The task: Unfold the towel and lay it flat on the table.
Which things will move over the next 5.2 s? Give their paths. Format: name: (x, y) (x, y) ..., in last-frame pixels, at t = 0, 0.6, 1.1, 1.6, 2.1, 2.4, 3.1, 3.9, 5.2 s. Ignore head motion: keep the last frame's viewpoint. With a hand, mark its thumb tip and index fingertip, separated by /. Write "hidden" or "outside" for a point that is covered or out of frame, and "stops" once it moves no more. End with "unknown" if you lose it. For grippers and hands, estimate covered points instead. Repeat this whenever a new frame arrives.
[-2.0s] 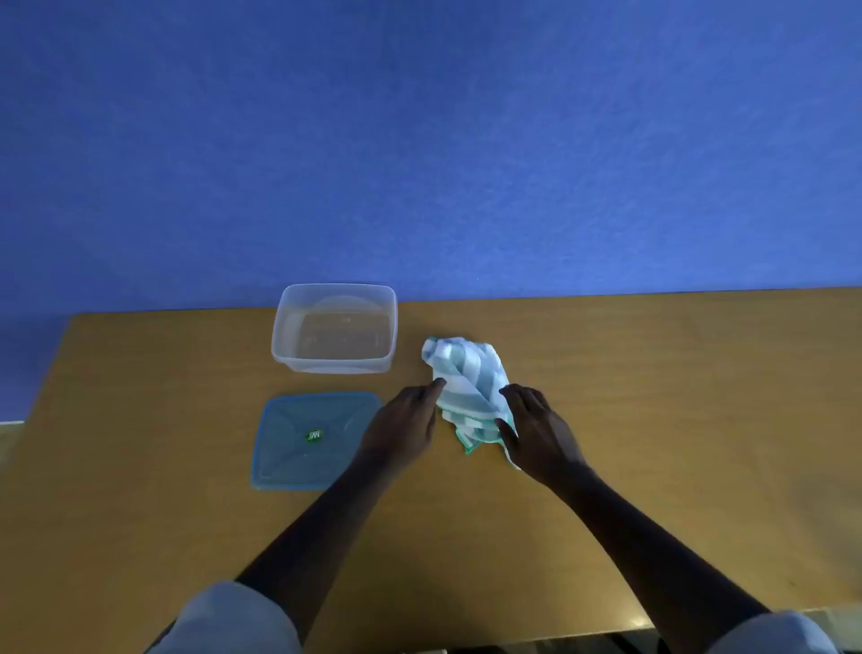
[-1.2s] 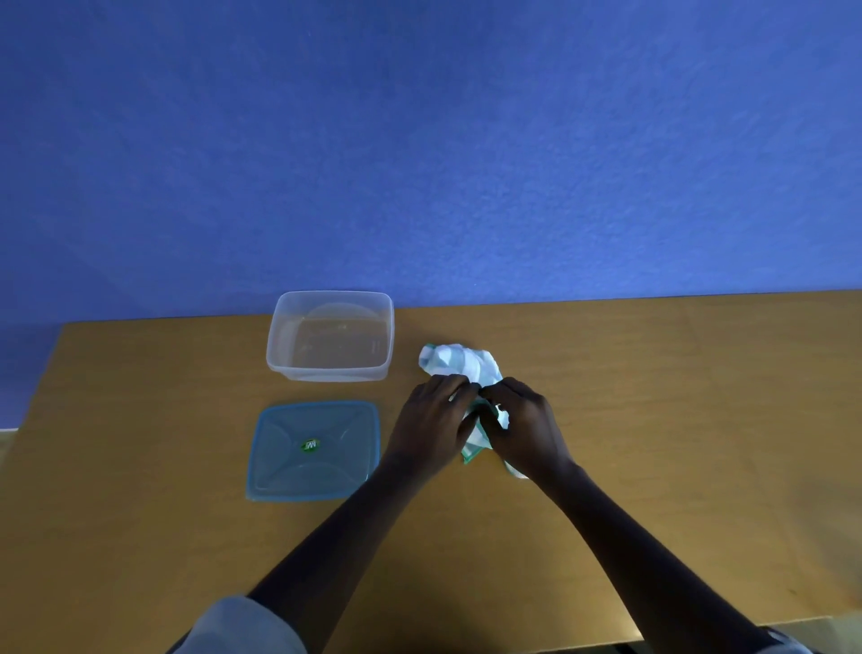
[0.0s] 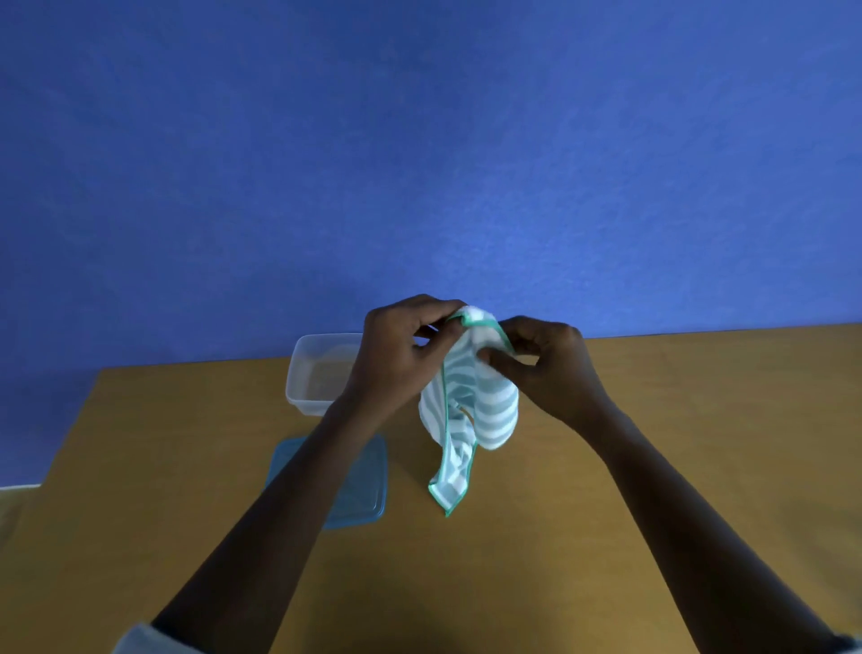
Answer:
green and white striped towel: (467, 395) (444, 357) (485, 363) (505, 332) (533, 297) (539, 360) (510, 474) (502, 463) (493, 452)
left hand: (459, 317)/(465, 308) (364, 236)/(375, 223) (343, 238)/(352, 222) (390, 213)/(398, 202) (410, 234)/(414, 238) (418, 324)/(418, 330) (418, 449)/(421, 460) (422, 428)/(421, 407) (428, 437)/(410, 397)
right hand: (487, 355)/(488, 343) (566, 328)/(578, 321) (636, 281)/(640, 276) (663, 239)/(664, 233) (711, 231)/(699, 243) (684, 304)/(671, 317) (611, 427)/(607, 436) (576, 402)/(564, 394) (544, 422)/(551, 387)

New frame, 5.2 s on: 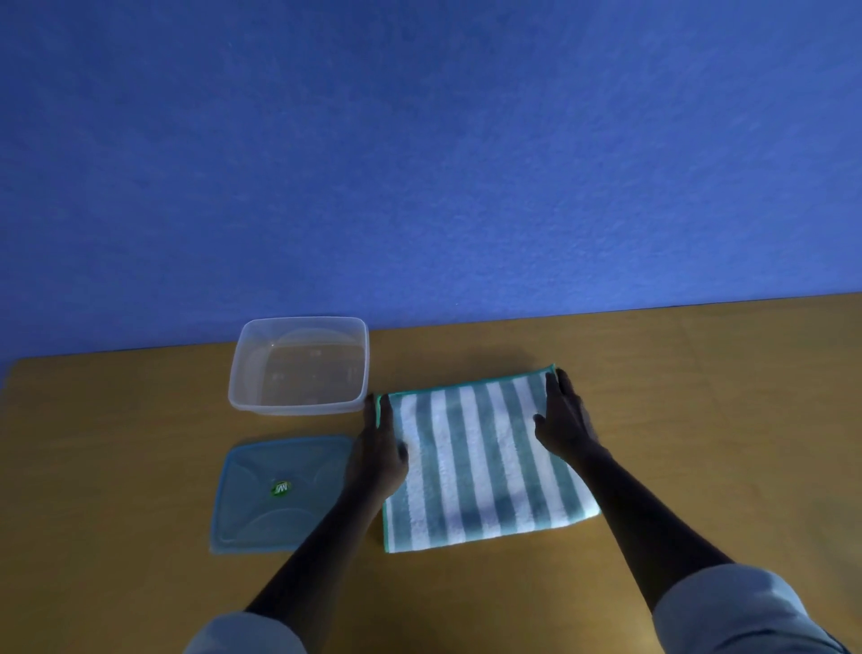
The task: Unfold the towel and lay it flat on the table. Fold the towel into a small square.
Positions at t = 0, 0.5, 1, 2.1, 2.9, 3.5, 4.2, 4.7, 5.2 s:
green and white striped towel: (480, 460) (479, 459) (475, 447) (485, 465) (488, 465) (487, 441) (485, 444) (481, 472) (482, 465)
left hand: (404, 443)/(382, 395) (428, 460)/(422, 420) (430, 490)/(420, 461) (415, 536)/(387, 516) (402, 507)/(415, 507) (417, 485)/(412, 473) (410, 465)/(407, 466) (402, 459)/(398, 460) (425, 467)/(414, 468)
right hand: (541, 420)/(551, 377) (479, 482)/(502, 449) (505, 448)/(490, 402) (540, 521)/(562, 508) (561, 520)/(557, 515) (556, 505)/(560, 483) (561, 479)/(559, 487) (550, 484)/(557, 506) (551, 461)/(549, 481)

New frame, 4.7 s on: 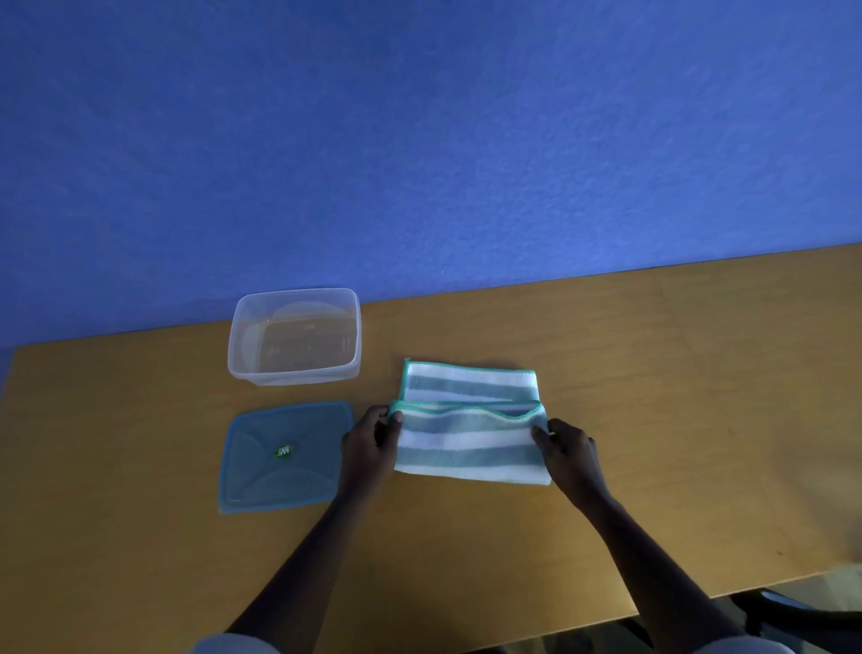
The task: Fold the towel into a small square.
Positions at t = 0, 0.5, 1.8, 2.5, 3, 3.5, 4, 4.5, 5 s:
green and white striped towel: (471, 423) (473, 419) (468, 413) (469, 410) (467, 414) (468, 420) (467, 407) (448, 412) (458, 410)
left hand: (397, 414)/(393, 417) (419, 423)/(408, 425) (401, 387)/(394, 391) (407, 408)/(404, 417) (404, 412)/(397, 422) (414, 447)/(388, 435) (414, 431)/(396, 408) (454, 459)/(428, 454) (429, 450)/(409, 444)
right hand: (536, 432)/(544, 450) (538, 412)/(536, 431) (528, 419)/(531, 403) (534, 406)/(534, 386) (524, 410)/(528, 385) (533, 428)/(543, 415) (517, 450)/(528, 432) (492, 431)/(493, 417) (481, 447)/(489, 433)

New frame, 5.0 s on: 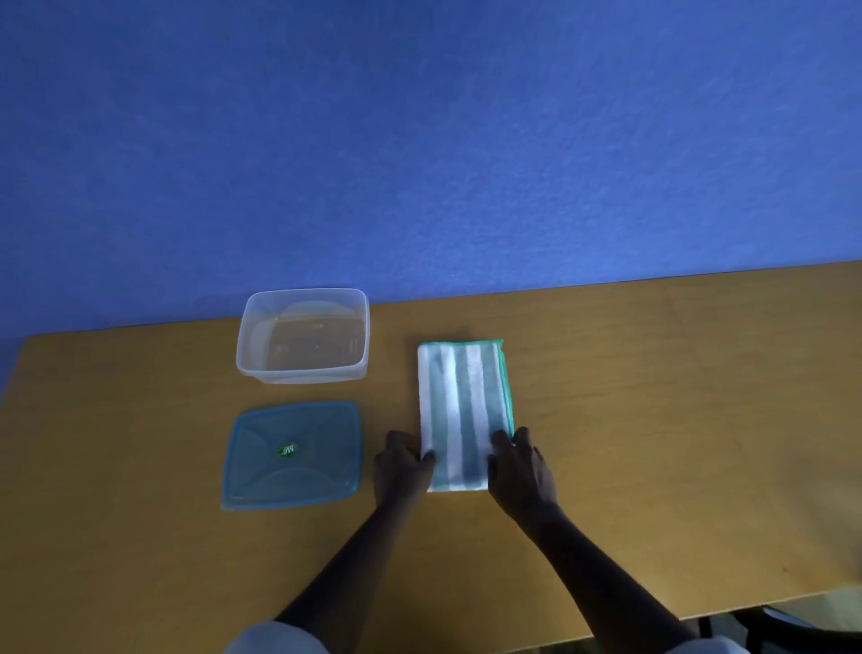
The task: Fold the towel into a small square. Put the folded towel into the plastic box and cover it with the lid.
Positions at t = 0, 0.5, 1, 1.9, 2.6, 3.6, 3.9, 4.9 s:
green and white striped towel: (465, 414) (466, 414) (460, 411) (462, 406) (463, 401) (462, 400) (451, 392) (310, 324)
left hand: (434, 453)/(415, 447) (441, 468)/(435, 482) (418, 450)/(409, 456) (416, 457)/(430, 419) (426, 400)/(418, 416) (423, 383)/(416, 411) (415, 372)/(414, 384) (249, 321)/(244, 306)
right hand: (487, 452)/(495, 439) (469, 462)/(474, 443) (495, 472)/(484, 451) (491, 412)/(490, 413) (496, 404)/(504, 408) (494, 392)/(500, 408) (485, 379)/(486, 389) (347, 313)/(352, 313)

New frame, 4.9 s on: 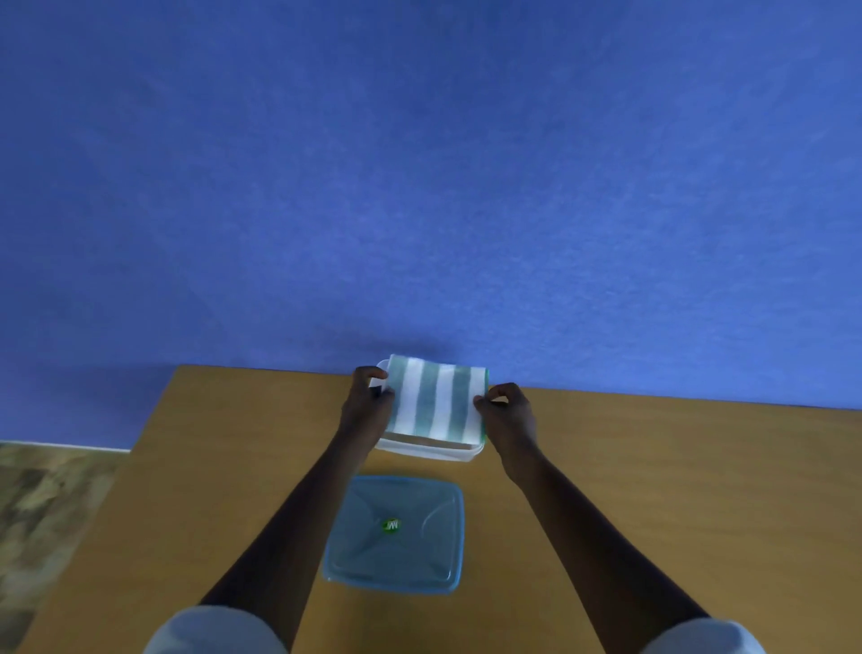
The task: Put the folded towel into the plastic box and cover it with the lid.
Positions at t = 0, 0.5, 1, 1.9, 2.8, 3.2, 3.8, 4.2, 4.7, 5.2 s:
green and white striped towel: (435, 401) (428, 406) (426, 411) (436, 417) (422, 417) stops
blue plastic lid: (393, 531) (393, 531) (393, 531) (393, 531) (396, 533) (395, 532) (416, 454) (423, 402) stops
left hand: (387, 392)/(386, 377) (387, 408)/(402, 383) (402, 411)/(404, 381) (412, 385)/(413, 376) (337, 522)/(326, 511) (329, 516)/(335, 513) (344, 442)/(350, 431) (354, 382)/(361, 381) (361, 384)/(371, 390) (356, 388)/(365, 403)
right hand: (479, 399)/(486, 401) (452, 418)/(452, 400) (446, 420)/(453, 394) (460, 391)/(456, 382) (466, 537)/(463, 540) (460, 556)/(459, 557) (484, 459)/(483, 448) (488, 408)/(481, 406) (493, 403)/(494, 414) (485, 392)/(482, 410)

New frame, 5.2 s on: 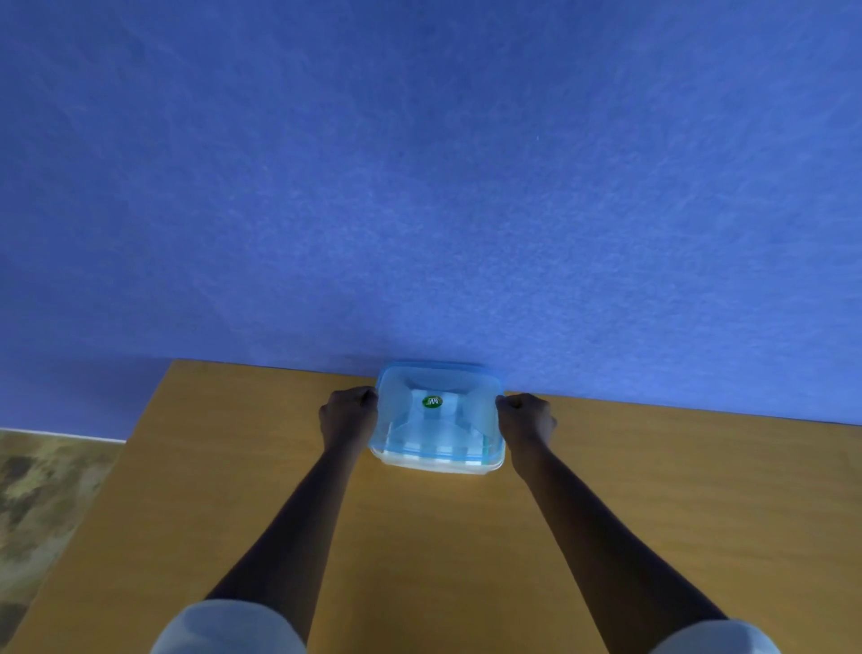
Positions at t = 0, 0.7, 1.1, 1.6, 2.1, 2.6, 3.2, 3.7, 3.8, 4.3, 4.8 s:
left hand: (366, 393)/(375, 409) (374, 392)/(377, 406) (379, 388)/(380, 405) (377, 399)/(384, 398) (375, 398)/(380, 396) (376, 399)/(379, 425) (371, 408)/(375, 415) (372, 408)/(372, 391) (375, 408)/(372, 379) (376, 407)/(386, 380) (374, 392)/(367, 368)
right hand: (504, 401)/(502, 421) (508, 414)/(502, 425) (506, 415)/(504, 422) (501, 410)/(498, 403) (501, 405)/(500, 402) (506, 404)/(499, 435) (505, 411)/(504, 445) (506, 414)/(507, 442) (504, 416)/(506, 416) (506, 424)/(504, 387) (509, 415)/(513, 375)

